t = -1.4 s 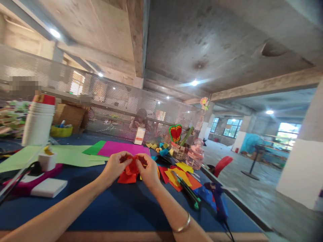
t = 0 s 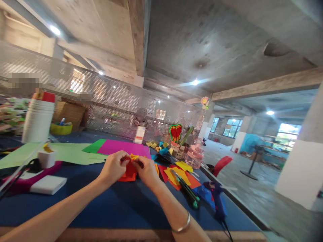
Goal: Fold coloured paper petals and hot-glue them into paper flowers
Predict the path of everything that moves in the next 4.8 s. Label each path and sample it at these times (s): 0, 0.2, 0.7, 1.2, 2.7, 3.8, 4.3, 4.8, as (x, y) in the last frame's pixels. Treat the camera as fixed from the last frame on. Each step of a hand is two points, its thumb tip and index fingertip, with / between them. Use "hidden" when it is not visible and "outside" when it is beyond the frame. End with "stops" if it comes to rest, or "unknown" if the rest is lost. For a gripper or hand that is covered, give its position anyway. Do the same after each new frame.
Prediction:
left hand: (127, 160)/(130, 160) (128, 162)/(131, 162) (129, 160)/(132, 161) (131, 163)/(134, 164) (129, 157)/(130, 160) (132, 157)/(134, 157) (134, 157)/(135, 156) (136, 157)/(136, 158)
right hand: (133, 162)/(131, 164) (134, 163)/(133, 165) (136, 163)/(134, 164) (138, 165)/(136, 163) (138, 156)/(135, 163) (138, 157)/(135, 164) (138, 158)/(136, 157) (138, 159)/(136, 155)

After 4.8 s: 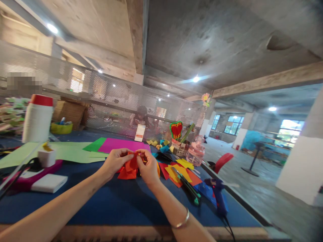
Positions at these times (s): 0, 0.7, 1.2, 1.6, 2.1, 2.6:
left hand: (136, 154)/(136, 156) (132, 157)/(134, 158) (134, 156)/(133, 159) (130, 156)/(131, 159) (130, 157)/(131, 160) (135, 158)/(132, 163)
right hand: (138, 157)/(136, 153) (135, 156)/(134, 157) (137, 158)/(136, 161) (134, 160)/(133, 162) (135, 161)/(134, 163) (137, 162)/(135, 164)

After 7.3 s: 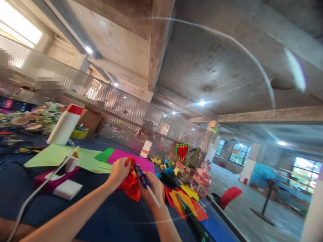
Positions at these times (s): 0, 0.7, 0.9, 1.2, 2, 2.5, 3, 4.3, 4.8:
blue hot glue gun: (142, 176) (143, 176) (143, 176) (143, 176) (143, 176) (142, 176) (142, 176) hidden (220, 221)
left hand: (129, 161)/(130, 167) (131, 161)/(132, 166) (131, 161)/(132, 166) (131, 161)/(133, 166) (131, 162)/(132, 166) (130, 162)/(131, 167) (130, 161)/(131, 166) (136, 167)/(136, 170) (145, 172)/(141, 174)

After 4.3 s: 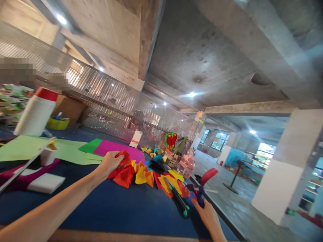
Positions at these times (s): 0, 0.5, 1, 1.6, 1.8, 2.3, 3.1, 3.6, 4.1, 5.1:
red and yellow folded paper flower: (124, 171) (126, 172) (126, 173) (127, 175) stops
left hand: (126, 155)/(126, 158) (135, 160)/(131, 162) (132, 163)/(129, 164) (131, 164)/(128, 167) (131, 165)/(127, 168) (126, 169)/(128, 171) (129, 164)/(130, 165) (128, 164)/(128, 169) (125, 162)/(125, 166) (129, 166)/(130, 168)

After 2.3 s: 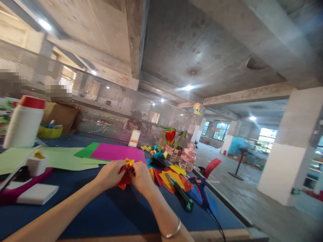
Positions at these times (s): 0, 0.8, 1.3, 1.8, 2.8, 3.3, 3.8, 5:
left hand: (123, 170)/(126, 171) (126, 165)/(127, 166) (125, 165)/(125, 170) (121, 163)/(123, 167) (126, 166)/(127, 169) (120, 160)/(121, 161) (131, 161)/(131, 162) (126, 162)/(126, 157)
right hand: (130, 170)/(129, 172) (130, 166)/(128, 167) (130, 168)/(129, 171) (132, 162)/(126, 166) (132, 168)/(130, 169) (129, 165)/(129, 161) (133, 167)/(129, 170) (196, 187)/(198, 187)

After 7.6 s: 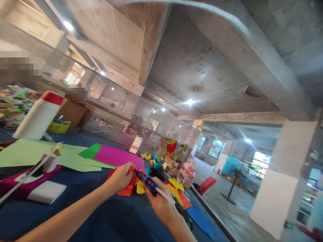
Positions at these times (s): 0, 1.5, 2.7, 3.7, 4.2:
blue hot glue gun: (148, 183) (149, 185) (148, 186) (200, 190) (199, 208)
right hand: (148, 186)/(148, 185) (149, 188)/(149, 184) (149, 191)/(149, 186) (194, 191)/(193, 190) (195, 210)/(195, 213)

